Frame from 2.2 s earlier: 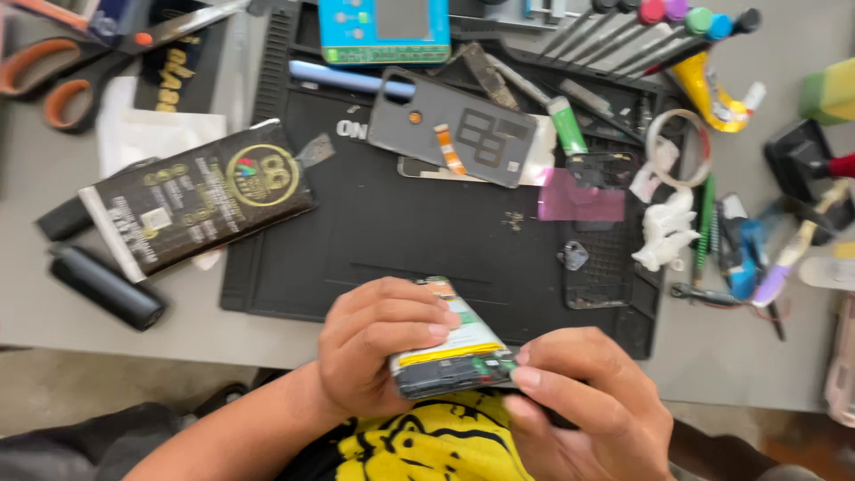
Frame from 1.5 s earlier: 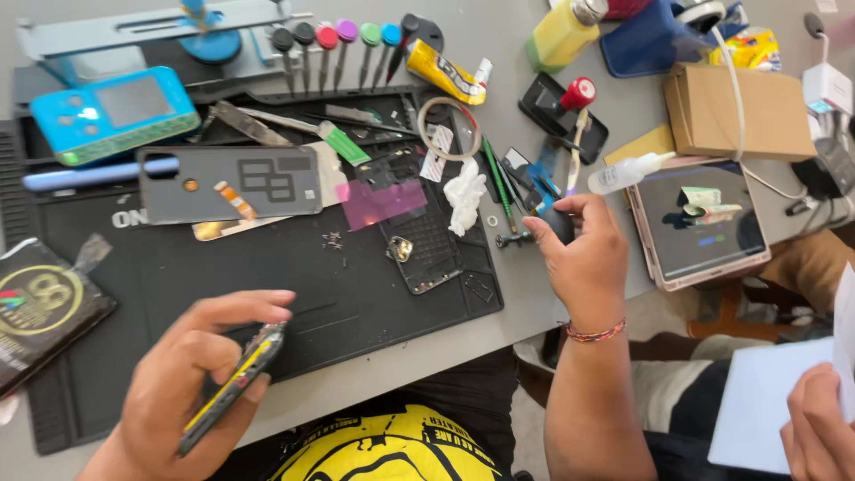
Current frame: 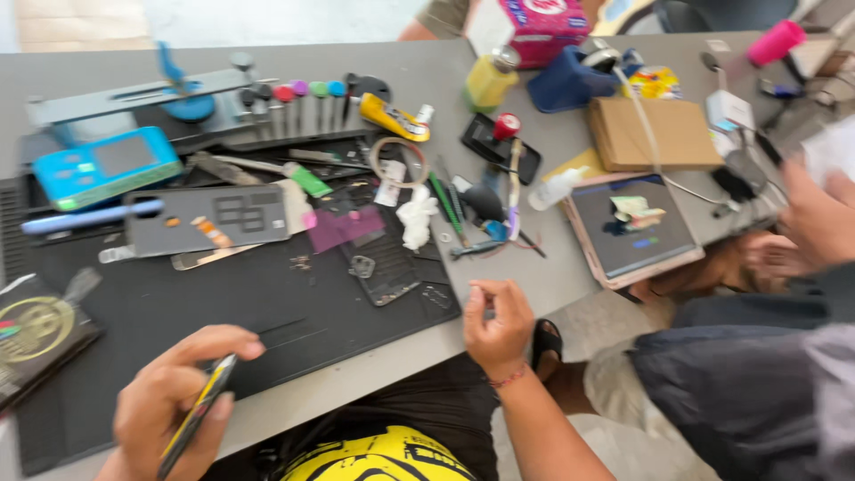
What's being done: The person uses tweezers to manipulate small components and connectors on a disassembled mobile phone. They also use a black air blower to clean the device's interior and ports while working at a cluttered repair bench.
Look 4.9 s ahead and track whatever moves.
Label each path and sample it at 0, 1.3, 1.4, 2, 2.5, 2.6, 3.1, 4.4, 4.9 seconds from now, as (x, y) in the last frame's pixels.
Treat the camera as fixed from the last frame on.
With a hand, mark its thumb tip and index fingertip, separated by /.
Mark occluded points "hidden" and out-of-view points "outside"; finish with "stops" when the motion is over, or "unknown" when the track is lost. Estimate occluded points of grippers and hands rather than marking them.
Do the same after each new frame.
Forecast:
disassembled phone with exposed battery: (198, 414) hidden hidden (236, 415) (250, 394) (264, 397) outside hidden hidden
green metal tweezers: (452, 194) (452, 194) (452, 194) (452, 194) (452, 194) (452, 194) (462, 191) (755, 295) (586, 359)
left hand: (222, 395)/(201, 406) (198, 371)/(222, 353) (197, 372)/(221, 359) (240, 378)/(212, 411) (250, 389)/(227, 396) (259, 396)/(245, 393) outside/(264, 474) (242, 429)/(255, 412) unknown
right hand: (481, 291)/(474, 287) (575, 310)/(584, 301) (629, 312)/(668, 300) (515, 255)/(510, 245) (526, 252)/(525, 253) (501, 242)/(500, 240) (488, 219)/(485, 213) (748, 293)/(744, 313) (596, 338)/(607, 354)

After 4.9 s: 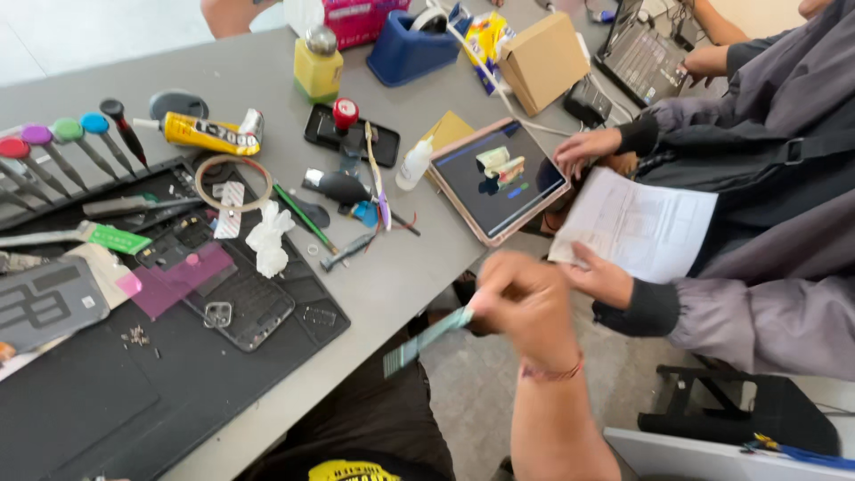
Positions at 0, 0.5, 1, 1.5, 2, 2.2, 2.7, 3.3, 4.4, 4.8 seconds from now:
green metal tweezers: (434, 334) (312, 469) (289, 470) (317, 423) (307, 472) outside outside outside outside (178, 466)
right hand: (463, 300)/(475, 312) (296, 442)/(306, 444) (284, 452)/(275, 468) (294, 418)/(273, 398) (325, 453)/(308, 417) outside outside outside outside outside

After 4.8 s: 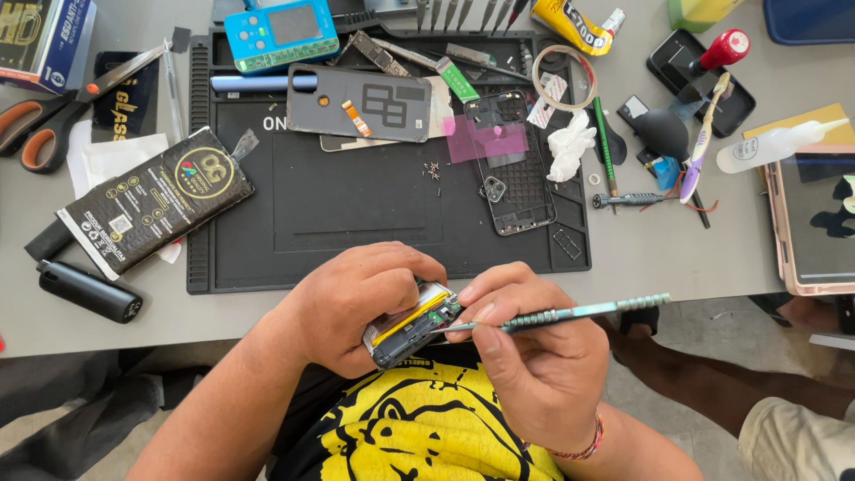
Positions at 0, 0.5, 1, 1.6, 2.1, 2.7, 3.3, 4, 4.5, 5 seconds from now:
disassembled phone with exposed battery: (412, 325) (414, 326) (412, 330) (382, 367) (275, 413) (316, 369) (396, 349) (401, 435) (403, 427) (398, 422)
green metal tweezers: (554, 315) (547, 296) (545, 313) (585, 300) (558, 193) (531, 80) (721, 214) (529, 429) (504, 442) (509, 436)
left hand: (407, 320)/(397, 312) (407, 326)/(397, 313) (408, 330)/(398, 318) (368, 376)/(361, 359) (258, 422)/(272, 399) (300, 359)/(278, 380) (393, 352)/(377, 340) (391, 441)/(389, 427) (399, 427)/(396, 420) (394, 416)/(395, 412)
right hand: (484, 328)/(478, 322) (495, 315)/(490, 314) (486, 327)/(481, 326) (563, 303)/(531, 328) (183, 107)/(223, 100) (514, 115)/(511, 115) (719, 245)/(718, 261) (492, 457)/(524, 426) (473, 445)/(484, 435) (459, 437)/(480, 432)

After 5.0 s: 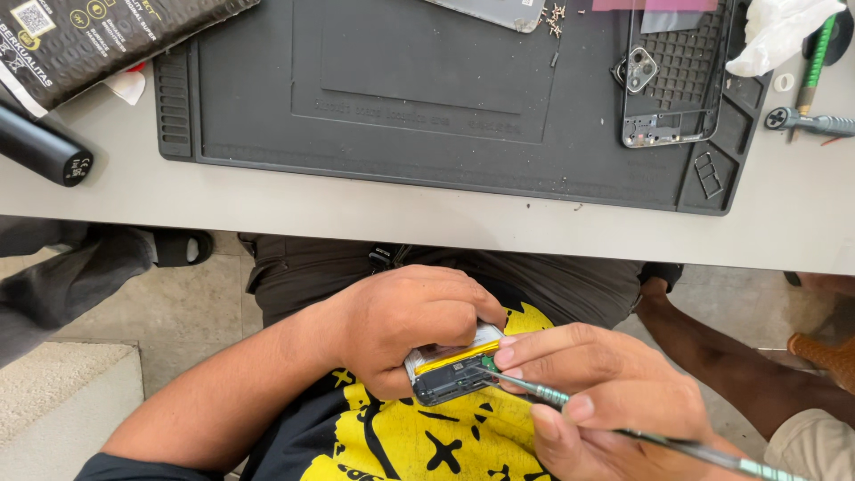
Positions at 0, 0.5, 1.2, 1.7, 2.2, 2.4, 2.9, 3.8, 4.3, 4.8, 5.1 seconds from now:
green metal tweezers: (635, 430) (635, 373) (622, 344) (630, 363) (649, 390) (652, 438) (641, 370) (627, 448) (636, 448) (646, 373) (631, 343)
left hand: (454, 362)/(447, 350) (455, 364)/(447, 351) (457, 369)/(451, 360) (456, 372)/(455, 361) (456, 372)/(452, 360) (455, 371)/(451, 359) (458, 376)/(454, 366) (462, 375)/(453, 360) stops
right hand: (549, 410)/(585, 413) (556, 389)/(584, 371) (566, 376)/(589, 354) (562, 390)/(589, 371) (568, 408)/(599, 389) (555, 420)/(585, 420) (574, 397)/(601, 377) (561, 429)/(602, 440) (555, 423)/(596, 429) (567, 388)/(594, 373) (584, 372)/(599, 354)

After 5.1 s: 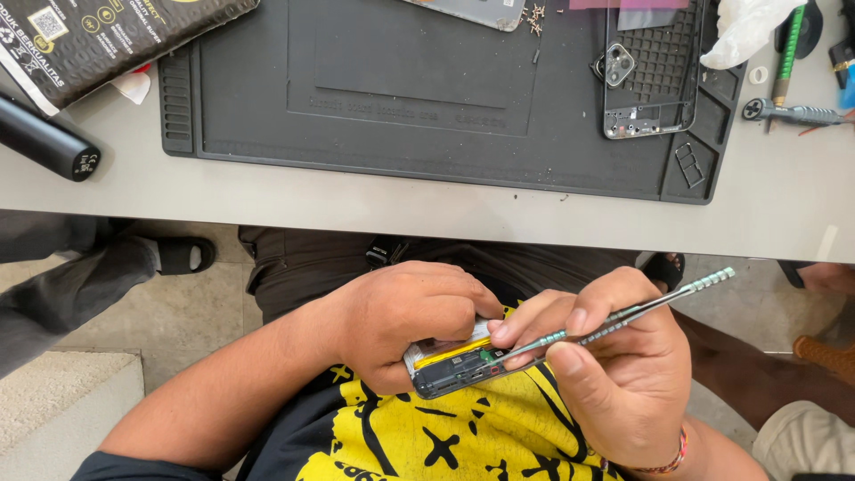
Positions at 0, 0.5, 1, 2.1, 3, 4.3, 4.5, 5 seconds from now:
disassembled phone with exposed battery: (454, 361) (464, 349) (464, 349) (464, 344) (421, 341) (457, 308) (456, 312) (447, 294)
green metal tweezers: (609, 322) (617, 437) (569, 433) (639, 348) (687, 317) (576, 346) (553, 352) (646, 272)
left hand: (454, 359)/(444, 345) (457, 346)/(446, 329) (456, 349)/(445, 327) (451, 340)/(447, 324) (432, 353)/(492, 296) (478, 401)/(508, 387) (475, 403)/(495, 383) (521, 410)/(505, 378)
right hand: (565, 351)/(580, 334) (580, 446)/(595, 418) (545, 437)/(560, 424) (576, 366)/(576, 356) (607, 311)/(621, 301) (550, 343)/(517, 324) (546, 350)/(505, 314) (613, 296)/(584, 289)

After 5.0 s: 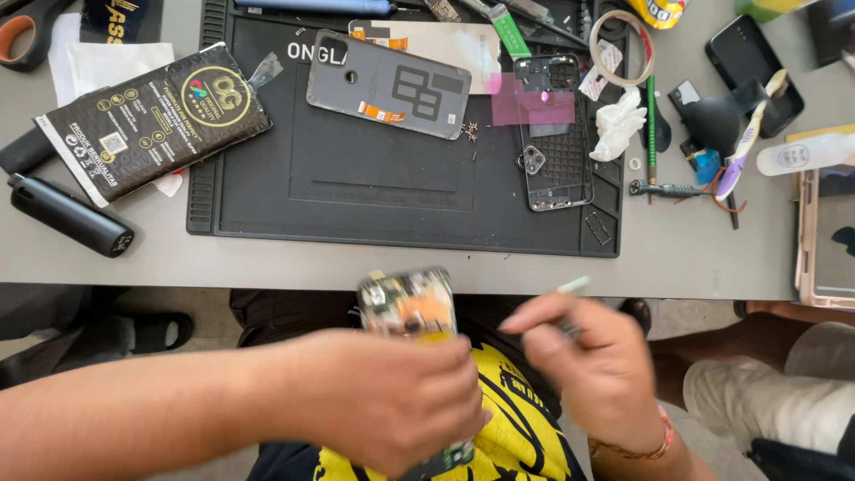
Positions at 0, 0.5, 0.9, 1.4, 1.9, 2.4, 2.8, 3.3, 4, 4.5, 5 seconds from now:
disassembled phone with exposed battery: (414, 334) (444, 322) (438, 293) (432, 260) (423, 253) (418, 245) (413, 244) stops
green metal tweezers: (566, 307) (691, 330) (657, 321) (623, 293) (618, 264) (605, 235) (590, 212) (575, 188) (595, 243) (577, 208) (590, 227)
left hand: (477, 426)/(465, 403) (447, 312)/(508, 275) (449, 277)/(505, 236) (426, 242)/(492, 212) (429, 236)/(486, 204) (425, 239)/(483, 202) (415, 235)/(475, 209) stops
right hand: (544, 328)/(524, 325) (632, 335)/(648, 322) (573, 321)/(611, 305) (522, 279)/(554, 269) (498, 258)/(523, 251) (496, 241)/(514, 240) (492, 236)/(504, 226) (500, 219)/(505, 214) (492, 248)/(508, 240) (500, 232)/(512, 225) (496, 239)/(511, 234)

